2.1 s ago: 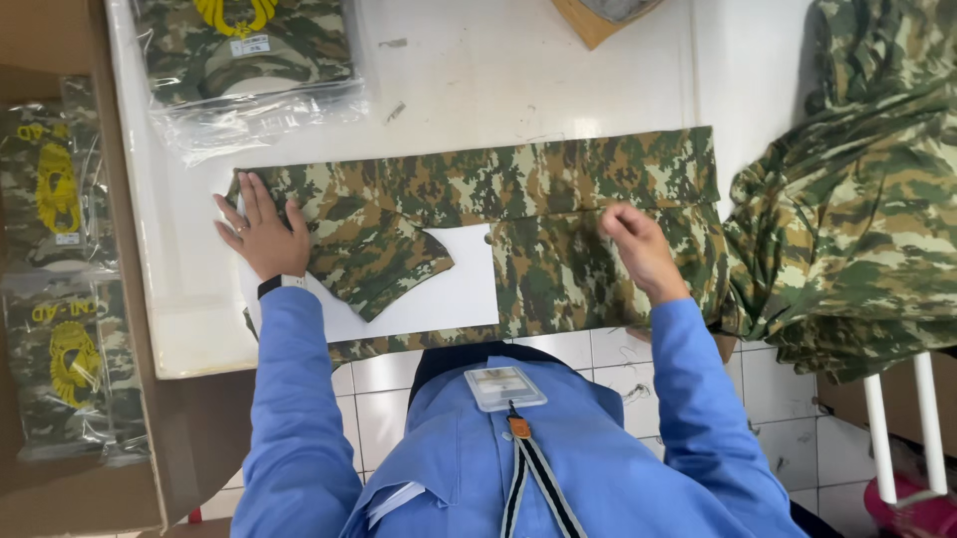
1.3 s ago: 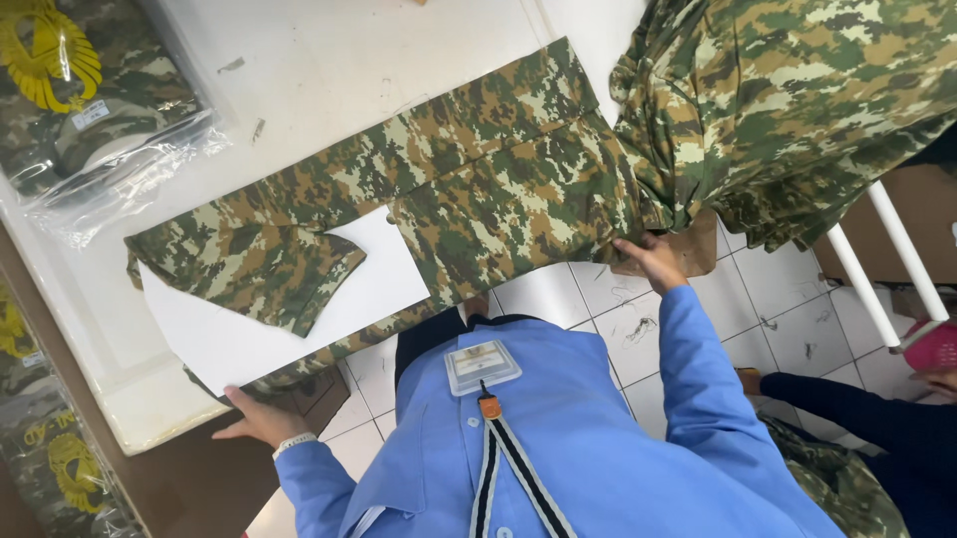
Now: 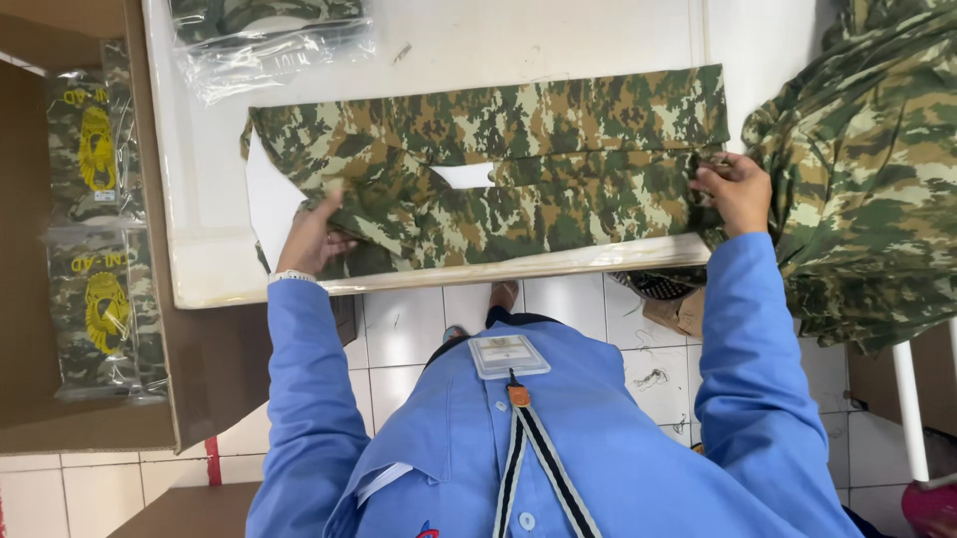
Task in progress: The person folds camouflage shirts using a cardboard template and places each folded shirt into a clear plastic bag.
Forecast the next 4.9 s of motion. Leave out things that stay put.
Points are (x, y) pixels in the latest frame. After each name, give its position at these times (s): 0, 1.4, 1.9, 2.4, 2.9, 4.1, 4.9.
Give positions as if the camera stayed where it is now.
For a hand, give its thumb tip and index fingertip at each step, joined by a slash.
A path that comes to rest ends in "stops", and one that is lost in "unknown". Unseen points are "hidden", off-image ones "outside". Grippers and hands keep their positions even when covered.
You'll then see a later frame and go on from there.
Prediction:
camouflage shirt: (493, 172) (392, 186) (385, 167) (390, 158) (389, 159) (468, 162) (436, 150)
left hand: (341, 185)/(332, 197) (289, 237)/(282, 239) (281, 178)/(267, 174) (292, 179)/(278, 173) (289, 183)/(275, 175) (309, 191)/(314, 197) (296, 196)/(271, 189)
right hand: (698, 172)/(712, 157) (334, 130)/(347, 116) (307, 194)/(299, 184) (313, 190)/(301, 179) (304, 193)/(295, 185) (302, 178)/(308, 175) (308, 159)/(304, 158)

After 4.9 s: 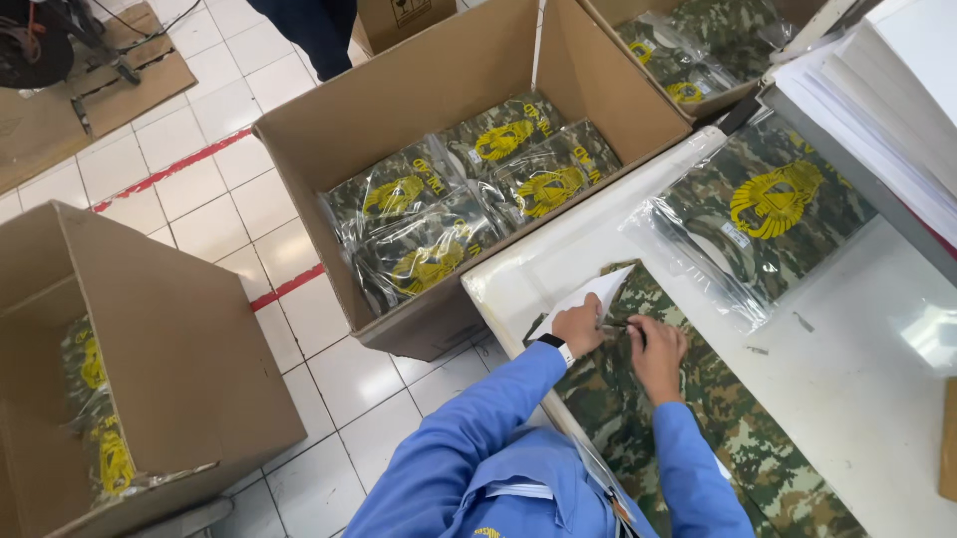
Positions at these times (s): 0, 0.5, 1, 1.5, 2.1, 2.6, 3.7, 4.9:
camouflage shirt: (718, 441) (726, 471) (715, 482) (718, 484) (724, 449) (723, 441) (729, 468) (690, 470)
small clear plastic clip: hidden hidden hidden hidden (608, 336) (592, 321) (610, 329) (610, 329)
left hand: (600, 334)/(596, 315) (611, 317)/(596, 305) (610, 340)/(603, 330) (603, 337)/(595, 324) (594, 334)/(587, 321) (593, 333)/(587, 319) (598, 327)/(597, 318) (717, 487)/(729, 460)
right hand: (632, 329)/(629, 324) outside outside outside (619, 341)/(618, 334) (609, 320)/(608, 323) (642, 368)/(644, 336) outside

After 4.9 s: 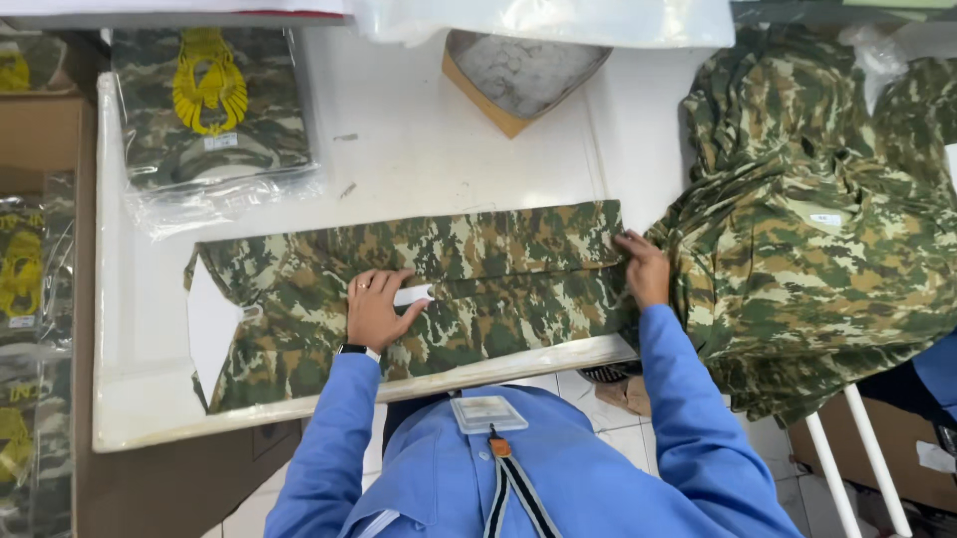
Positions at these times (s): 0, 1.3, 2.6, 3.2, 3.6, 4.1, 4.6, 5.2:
camouflage shirt: (426, 299) (338, 327) (393, 214) (417, 223) (417, 233) stops
white cardboard template: (212, 329) (271, 248) hidden (440, 333) (448, 339) stops
left hand: (424, 300)/(410, 276) (258, 343)/(249, 347) (289, 151)/(291, 138) (357, 335)/(371, 328) (338, 342)/(354, 323) (284, 322)/(292, 304) (282, 320)/(289, 303) (370, 113)/(382, 81)
right hand: (640, 257)/(617, 236) (422, 314)/(436, 288) (474, 122)/(478, 115) (518, 308)/(500, 307) (524, 239)/(504, 240) (425, 10)/outside outside outside

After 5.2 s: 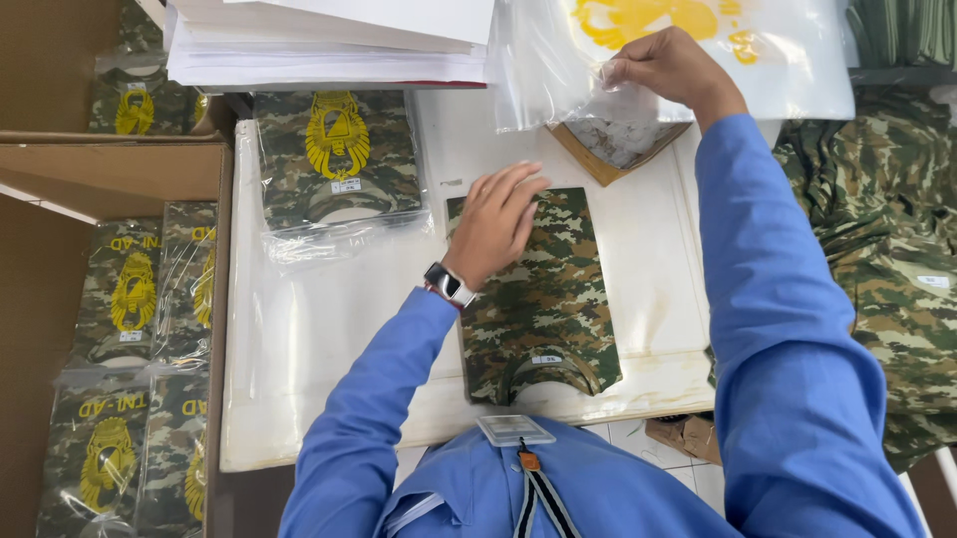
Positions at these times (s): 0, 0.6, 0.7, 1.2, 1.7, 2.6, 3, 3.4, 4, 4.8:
clear plastic bag with yellow emblem: (673, 45) (638, 142) (601, 219) (568, 317) (545, 316) (492, 315) (470, 315) (450, 319) (474, 280) (480, 172)
left hand: (533, 206)/(547, 181) (589, 86)/(578, 52) (597, 159)/(608, 81) (499, 341)/(493, 319) (472, 334)/(449, 315) (478, 348)/(474, 353) (476, 349)/(470, 365) (462, 361)/(468, 384) (456, 332)/(412, 316) (386, 156)/(406, 158)
right hand: (602, 73)/(603, 80) (689, 232)/(667, 238) (688, 290)/(675, 297) (698, 334)/(679, 325) (636, 392)/(633, 373) (474, 380)/(497, 319) (490, 319)/(493, 328) (486, 294)/(480, 298) (436, 301)/(430, 306) (572, 151)/(575, 146)

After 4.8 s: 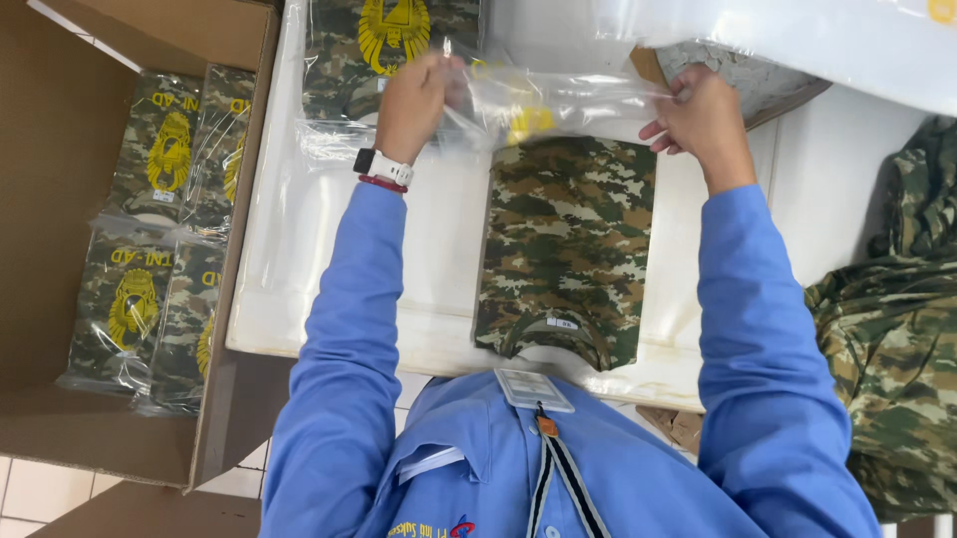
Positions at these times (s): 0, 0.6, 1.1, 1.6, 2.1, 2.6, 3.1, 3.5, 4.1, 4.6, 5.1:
camouflage shirt: (565, 251) (565, 251) (565, 251) (565, 251) (565, 251) (565, 251) (572, 235) (560, 241) (564, 274) stops
white cardboard template: (553, 357) hidden hidden hidden hidden hidden hidden (574, 359) hidden hidden hidden
clear plastic bag with yellow emblem: (546, 105) (577, 91) (591, 100) (586, 98) (585, 98) (582, 94) (563, 87) (551, 91) (568, 124) (567, 255) (563, 272)
left hand: (441, 60)/(464, 69) (501, 134)/(514, 100) (514, 134)/(514, 99) (502, 139)/(500, 114) (501, 142)/(501, 115) (500, 139)/(492, 117) (483, 168)/(480, 165) (481, 186)/(470, 157) (480, 204)/(468, 210) (475, 366)/(465, 374) (478, 393)/(468, 406)
right hand: (662, 103)/(668, 96) (660, 148)/(660, 151) (672, 163)/(664, 162) (654, 188)/(674, 173) (648, 209)/(647, 208) (492, 208)/(487, 210) (514, 209)/(491, 197) (610, 184)/(639, 173) (637, 228)/(641, 238) (641, 406)/(642, 402) (634, 416)/(638, 417)

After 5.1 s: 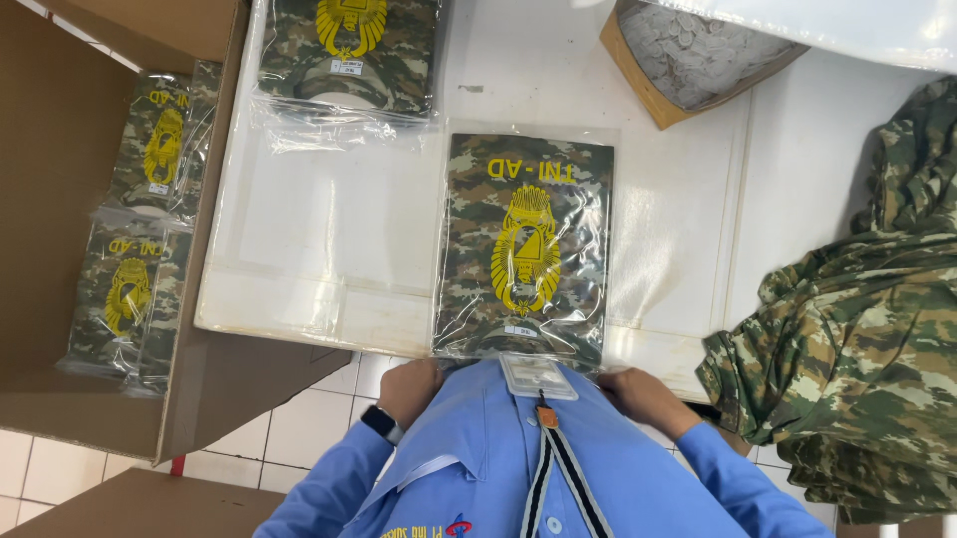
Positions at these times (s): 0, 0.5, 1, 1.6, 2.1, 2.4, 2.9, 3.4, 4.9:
camouflage shirt: (526, 247) (525, 192) (508, 150) (334, 30) (344, 21) stops
white cardboard template: hidden (523, 299) (492, 271) (315, 97) (328, 99) stops
clear plastic bag with yellow emblem: (526, 247) (524, 205) (500, 167) (330, 34) (343, 26) stops
camouflage shirt: (845, 359) (845, 359) (845, 359) (845, 359) (845, 359) (845, 359) (939, 393) outside (469, 351)
left hand: (439, 368)/(430, 381) (449, 286)/(417, 277) (372, 230)/(391, 209) (264, 298)/(262, 273) (299, 283)/(308, 260) (415, 286)/(439, 280) (547, 346)/(567, 346) (607, 334)/(625, 330) (251, 339)/(273, 334)
right hand: (597, 392)/(602, 394) (610, 318)/(622, 296) (562, 239)/(567, 231) (367, 60)/(395, 58) (397, 106)/(425, 81) (508, 305)/(511, 282) (865, 395)/(882, 382) outside (673, 454)/(710, 439)

